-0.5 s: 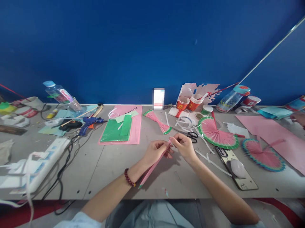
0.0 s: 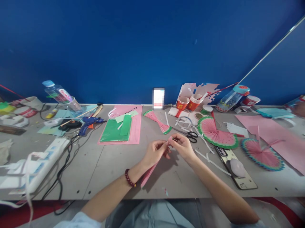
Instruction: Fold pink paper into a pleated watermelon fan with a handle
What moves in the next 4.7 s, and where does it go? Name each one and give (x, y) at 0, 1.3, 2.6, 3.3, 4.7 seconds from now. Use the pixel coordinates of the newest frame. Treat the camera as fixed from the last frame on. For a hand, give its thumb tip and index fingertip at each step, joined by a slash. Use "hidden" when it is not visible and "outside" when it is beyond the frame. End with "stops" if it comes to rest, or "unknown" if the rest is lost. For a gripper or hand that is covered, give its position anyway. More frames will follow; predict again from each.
pink pleated paper with green edges: (158, 159) (160, 156) (165, 142) (166, 141) (168, 142)
left hand: (171, 142)/(171, 151) (171, 142)/(173, 148) (168, 143)/(171, 143) (166, 142)/(169, 146) (166, 144)/(167, 148)

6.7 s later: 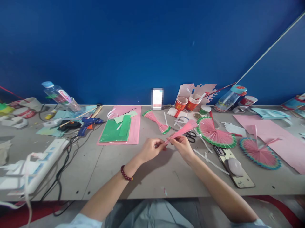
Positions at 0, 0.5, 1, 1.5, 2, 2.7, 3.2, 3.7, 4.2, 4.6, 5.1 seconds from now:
pink pleated paper with green edges: (168, 140) (170, 138) (170, 138) (168, 138) (173, 137) (173, 135) (173, 138) (173, 137) (173, 138) (173, 138) (173, 134)
left hand: (168, 143)/(168, 148) (166, 145)/(169, 144) (166, 143)/(169, 143) (166, 143)/(168, 146) (169, 147)/(168, 134) (160, 139)/(161, 139) (165, 141)/(163, 134) (164, 140)/(163, 137) (164, 139)/(163, 138) (166, 140)/(165, 141) (162, 141)/(164, 143)
right hand: (168, 138)/(168, 141) (170, 137)/(170, 140) (170, 136)/(170, 139) (167, 141)/(166, 135) (170, 138)/(169, 137) (171, 136)/(170, 137) (171, 137)/(171, 138) (172, 137)/(172, 138) (172, 137)/(171, 138) (169, 139)/(168, 140) (174, 134)/(172, 135)

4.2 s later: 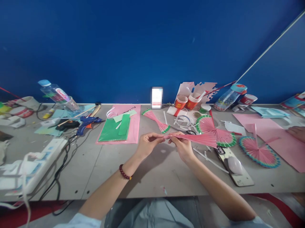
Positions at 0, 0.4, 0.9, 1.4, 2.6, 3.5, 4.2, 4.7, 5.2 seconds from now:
pink pleated paper with green edges: (173, 137) (173, 137) (173, 133) (166, 139) (173, 133) (171, 131) (162, 141) stops
pink pleated paper with green edges: (156, 120) (156, 120) (156, 120) (156, 120) (156, 120) (164, 146) (159, 145) stops
left hand: (164, 138)/(162, 137) (165, 139)/(165, 140) (162, 140)/(164, 142) (165, 141)/(163, 138) (156, 132)/(162, 130) (161, 145)/(163, 146) (160, 150)/(163, 149) (158, 148)/(160, 147) (158, 146)/(158, 146)
right hand: (171, 136)/(171, 137) (168, 138)/(168, 139) (173, 133)/(172, 134) (167, 141)/(165, 140) (172, 132)/(173, 134) (173, 132)/(171, 132) (161, 139)/(160, 140) (163, 143)/(158, 144) (164, 148)/(158, 140)

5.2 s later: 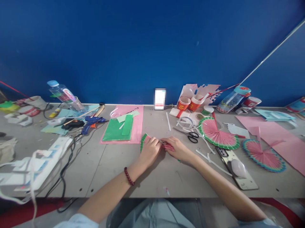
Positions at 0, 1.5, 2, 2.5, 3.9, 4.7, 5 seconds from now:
right hand: (167, 149)/(160, 141) (179, 138)/(175, 138) (179, 136)/(180, 136) (179, 136)/(181, 135) (183, 134)/(182, 134) (183, 134)/(181, 135) (182, 135)/(181, 137)

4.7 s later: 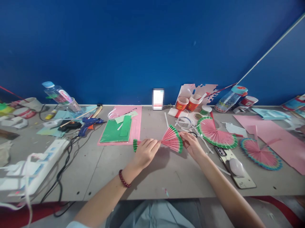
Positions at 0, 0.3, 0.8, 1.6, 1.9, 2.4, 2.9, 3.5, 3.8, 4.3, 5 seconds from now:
right hand: (182, 134)/(180, 135) (181, 135)/(180, 137) (180, 135)/(179, 139) (178, 139)/(176, 137) (178, 139)/(177, 138) (178, 139)/(177, 139) (176, 140)/(174, 139) (175, 139)/(173, 140) (176, 139)/(174, 134) (162, 149)/(161, 144) (163, 144)/(163, 145)

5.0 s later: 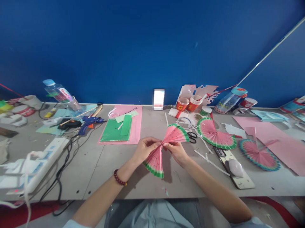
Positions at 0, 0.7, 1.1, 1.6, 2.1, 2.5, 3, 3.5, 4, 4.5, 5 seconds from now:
pink pleated paper with green edges: (162, 145) (164, 149) (163, 162) (162, 160) (161, 159) (162, 149) (163, 148) (163, 148) (164, 145) stops
pink pleated paper with green edges: (160, 144) (162, 149) (161, 162) (160, 160) (159, 159) (160, 149) (161, 147) (161, 148) (162, 145) (161, 144) (159, 143)
left hand: (161, 144)/(160, 143) (164, 151)/(161, 147) (158, 142)/(157, 136) (156, 139)/(156, 136) (155, 139)/(157, 131) (160, 142)/(159, 144) (162, 150)/(162, 152) (162, 149)/(162, 151) (164, 147)/(162, 149) (161, 144)/(160, 147) (161, 143)/(159, 146)
right hand: (163, 144)/(164, 144) (163, 150)/(162, 147) (162, 162)/(160, 160) (161, 162)/(159, 161) (160, 161)/(159, 159) (162, 149)/(161, 147) (162, 148)/(162, 145) (163, 147)/(161, 146) (165, 142)/(164, 146) (166, 139)/(165, 141) (166, 139)/(164, 134)

